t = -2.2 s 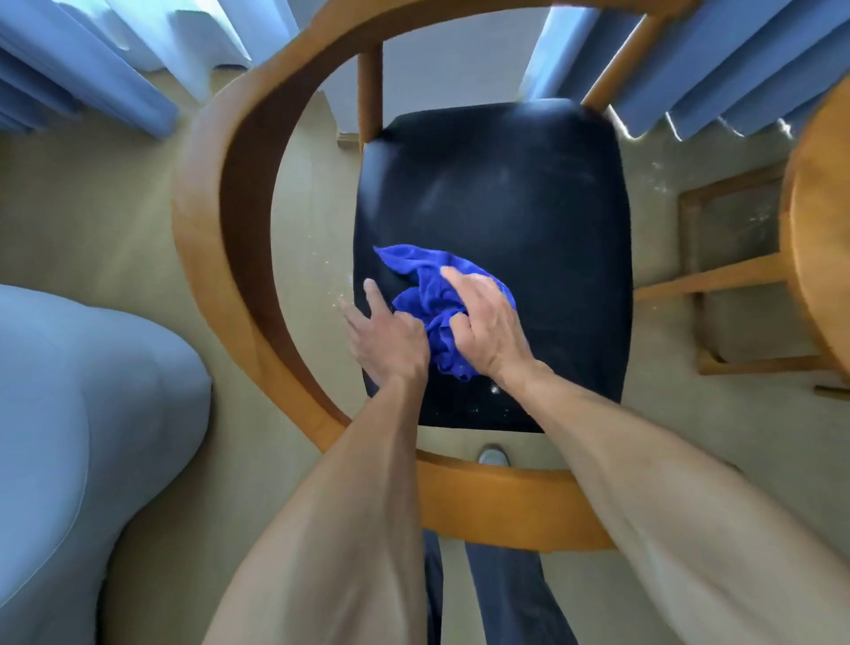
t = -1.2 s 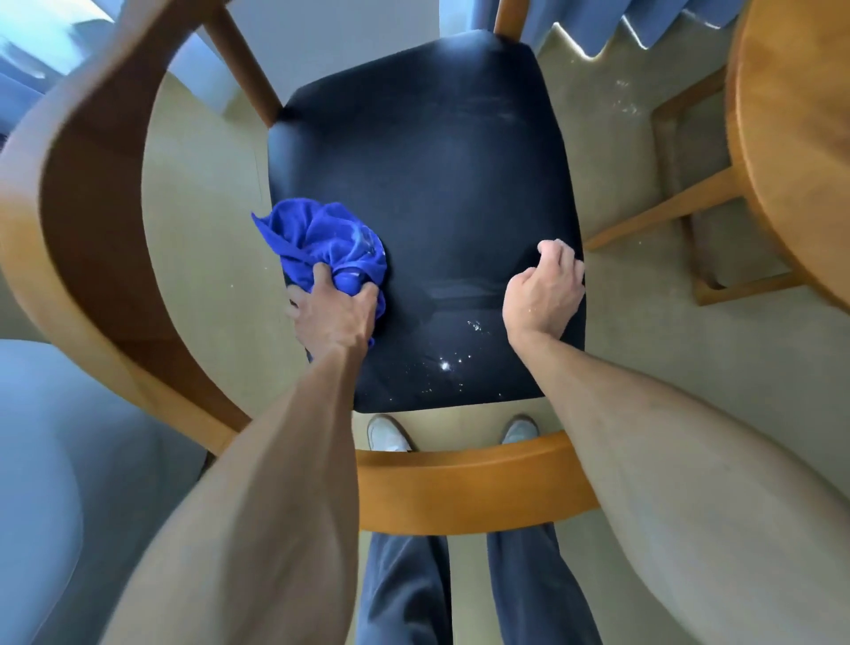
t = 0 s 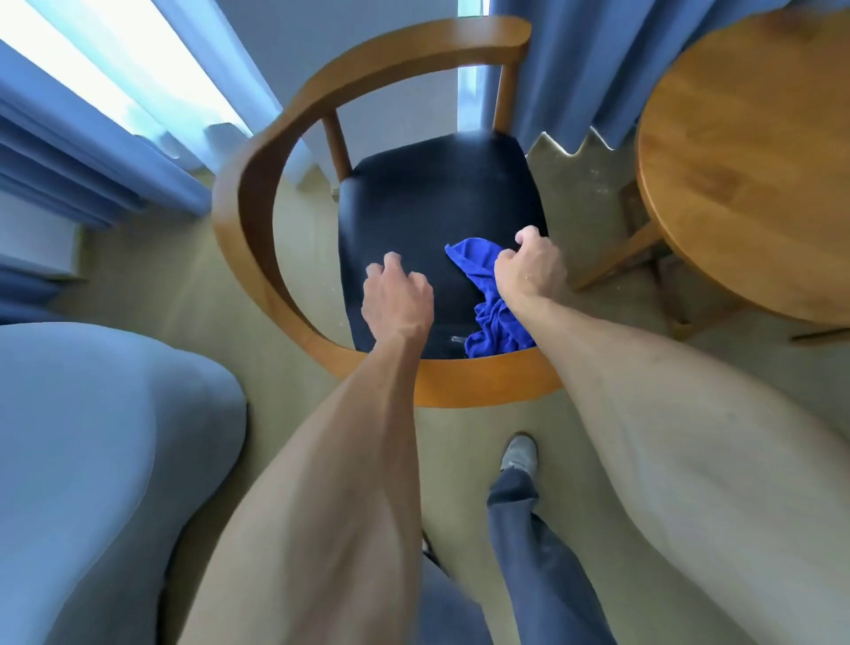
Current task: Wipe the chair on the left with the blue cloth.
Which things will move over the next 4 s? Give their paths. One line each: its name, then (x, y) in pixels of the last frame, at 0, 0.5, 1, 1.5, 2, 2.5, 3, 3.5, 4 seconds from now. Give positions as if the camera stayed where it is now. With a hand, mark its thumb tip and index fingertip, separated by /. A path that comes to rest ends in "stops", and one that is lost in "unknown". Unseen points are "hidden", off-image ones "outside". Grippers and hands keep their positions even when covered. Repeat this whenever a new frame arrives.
blue cloth: (490, 295) (490, 295) (490, 295) (490, 295) (507, 315) (489, 355) (386, 360) (391, 350) (491, 344)
left hand: (402, 274)/(399, 265) (361, 451)/(364, 444) (387, 481)/(371, 458) (390, 428)/(381, 425) (407, 402)/(392, 388) (383, 399)/(345, 383) (368, 393)/(359, 381) (376, 392)/(358, 385) (404, 392)/(359, 390)
right hand: (520, 252)/(522, 240) (465, 417)/(471, 443) (455, 481)/(474, 448) (475, 377)/(475, 369) (478, 321)/(504, 308) (466, 353)/(484, 343) (378, 351)/(369, 346) (388, 358)/(386, 340) (520, 352)/(517, 334)

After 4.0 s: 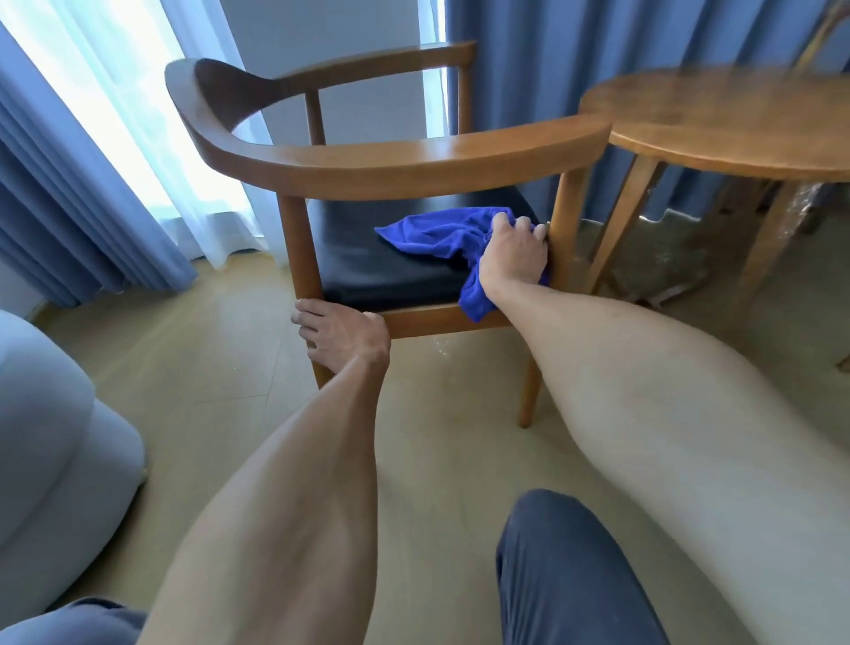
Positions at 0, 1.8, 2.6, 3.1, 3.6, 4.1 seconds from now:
blue cloth: (471, 246) (493, 260) (446, 279) (373, 266) (351, 270) (391, 287)
left hand: (360, 318)/(297, 304) (407, 260)/(403, 265) (330, 348)/(297, 337) (270, 314)/(261, 303) (285, 317)/(263, 296) (360, 339)/(322, 303)
right hand: (507, 241)/(501, 227) (480, 214)/(515, 214) (407, 260)/(424, 252) (339, 230)/(343, 238) (316, 252)/(321, 255) (374, 276)/(377, 263)

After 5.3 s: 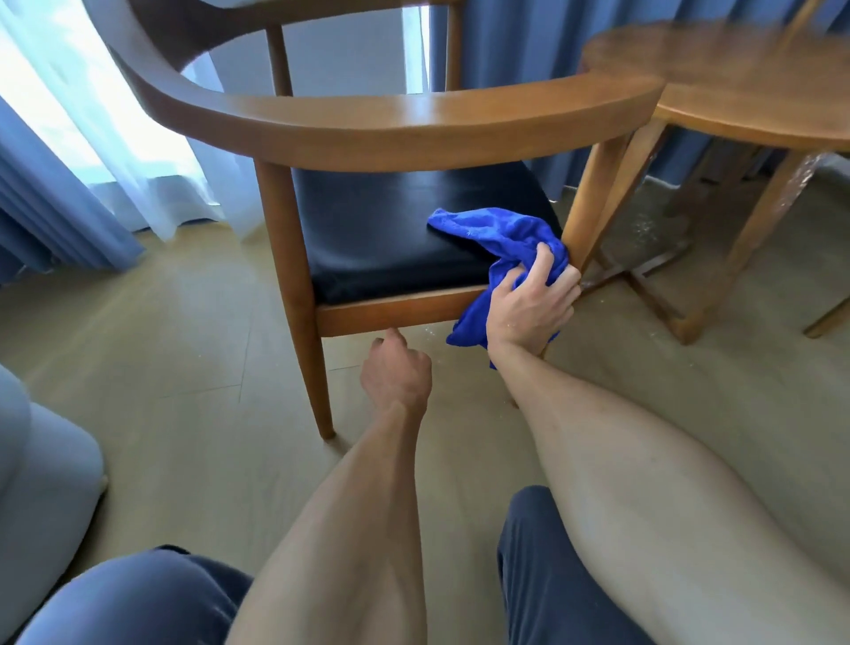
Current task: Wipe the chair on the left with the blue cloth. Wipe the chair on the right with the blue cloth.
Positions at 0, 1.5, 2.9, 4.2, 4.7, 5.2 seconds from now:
blue cloth: (509, 263) hidden outside outside outside outside

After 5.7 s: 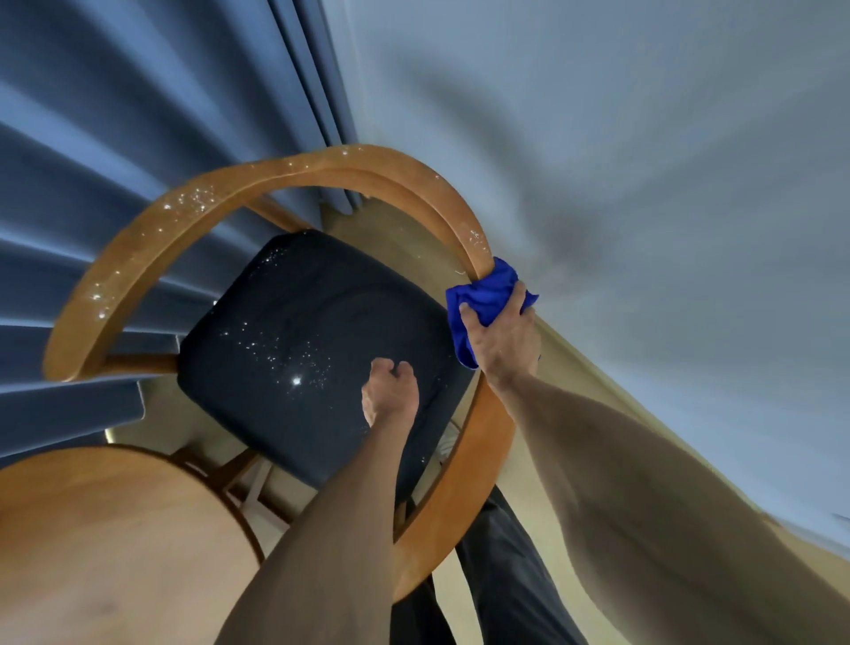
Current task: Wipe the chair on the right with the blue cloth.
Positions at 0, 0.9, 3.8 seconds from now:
blue cloth: (486, 309) (382, 167) (66, 321)
left hand: (397, 362)/(391, 363) (292, 338)/(283, 337) (189, 382)/(165, 380)
right hand: (471, 300)/(524, 283) (332, 154)/(384, 138) (4, 323)/(57, 311)

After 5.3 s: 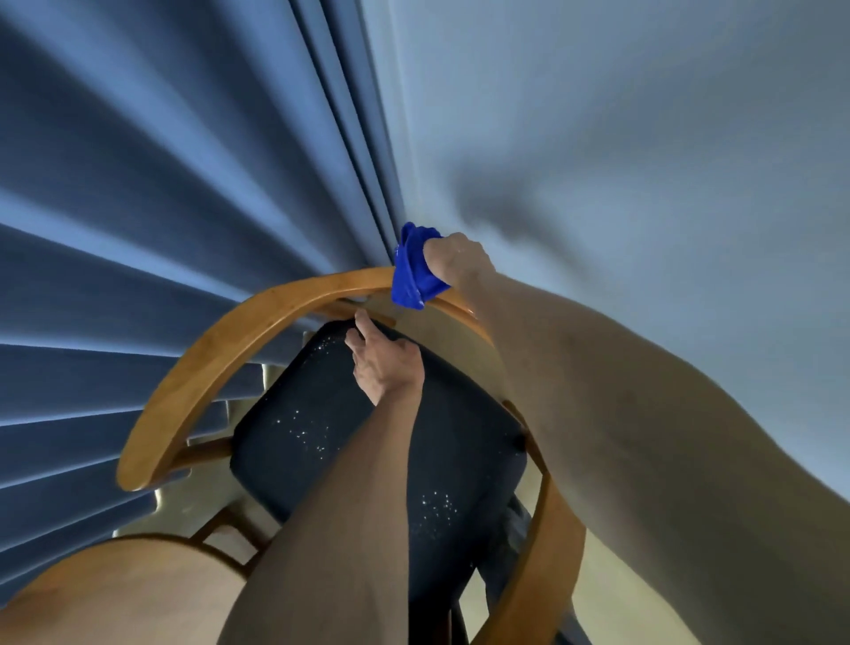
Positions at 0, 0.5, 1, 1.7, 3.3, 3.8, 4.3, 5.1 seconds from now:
blue cloth: (418, 266) (551, 375) (564, 434) (547, 631) outside (508, 592) (541, 491) (467, 330)
left hand: (396, 344)/(361, 311) (434, 424)/(410, 384) (447, 522)/(427, 479) outside/(409, 612) (456, 644)/outside (503, 596)/(515, 589) (554, 492)/(525, 469) (462, 317)/(437, 314)
right hand: (431, 257)/(437, 267) (566, 366)/(555, 367) (596, 436)/(580, 434) outside/(561, 622) unknown

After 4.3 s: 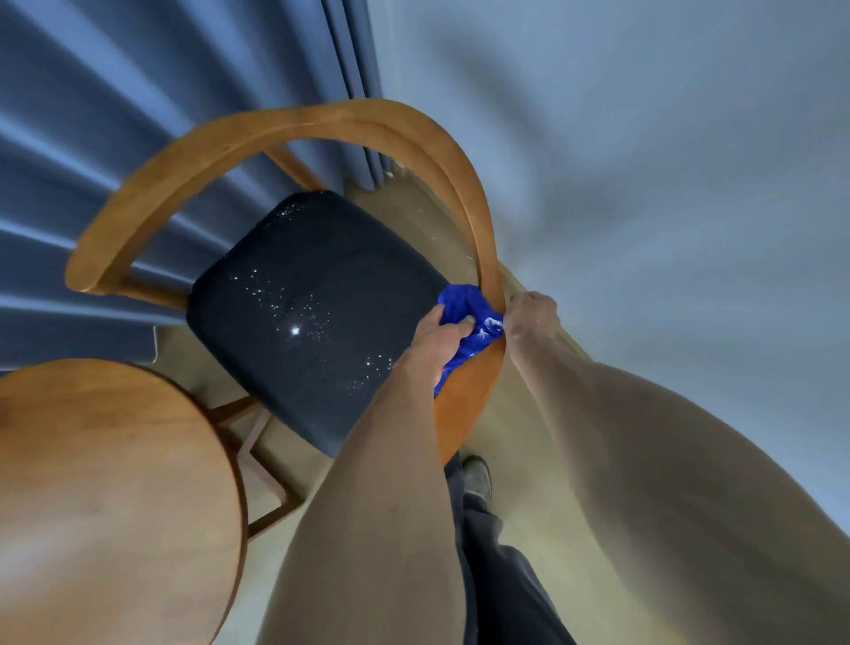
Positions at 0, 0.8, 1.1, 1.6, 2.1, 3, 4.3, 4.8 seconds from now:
blue cloth: (467, 326) (413, 163) (363, 139) (244, 159) (137, 273) (223, 284) (256, 248) (300, 215)
left hand: (477, 320)/(457, 312) (408, 144)/(387, 149) (347, 118)/(320, 142) (211, 142)/(207, 175) (91, 284)/(97, 304) (226, 285)/(221, 275) (217, 309)/(188, 306) (225, 312)/(199, 309)
right hand: (525, 300)/(513, 299) (505, 163)/(493, 177) (453, 97)/(441, 101) (322, 122)/(316, 105) (248, 197)/(221, 150) (263, 237)/(264, 219) (241, 253)/(239, 236) (302, 215)/(304, 195)

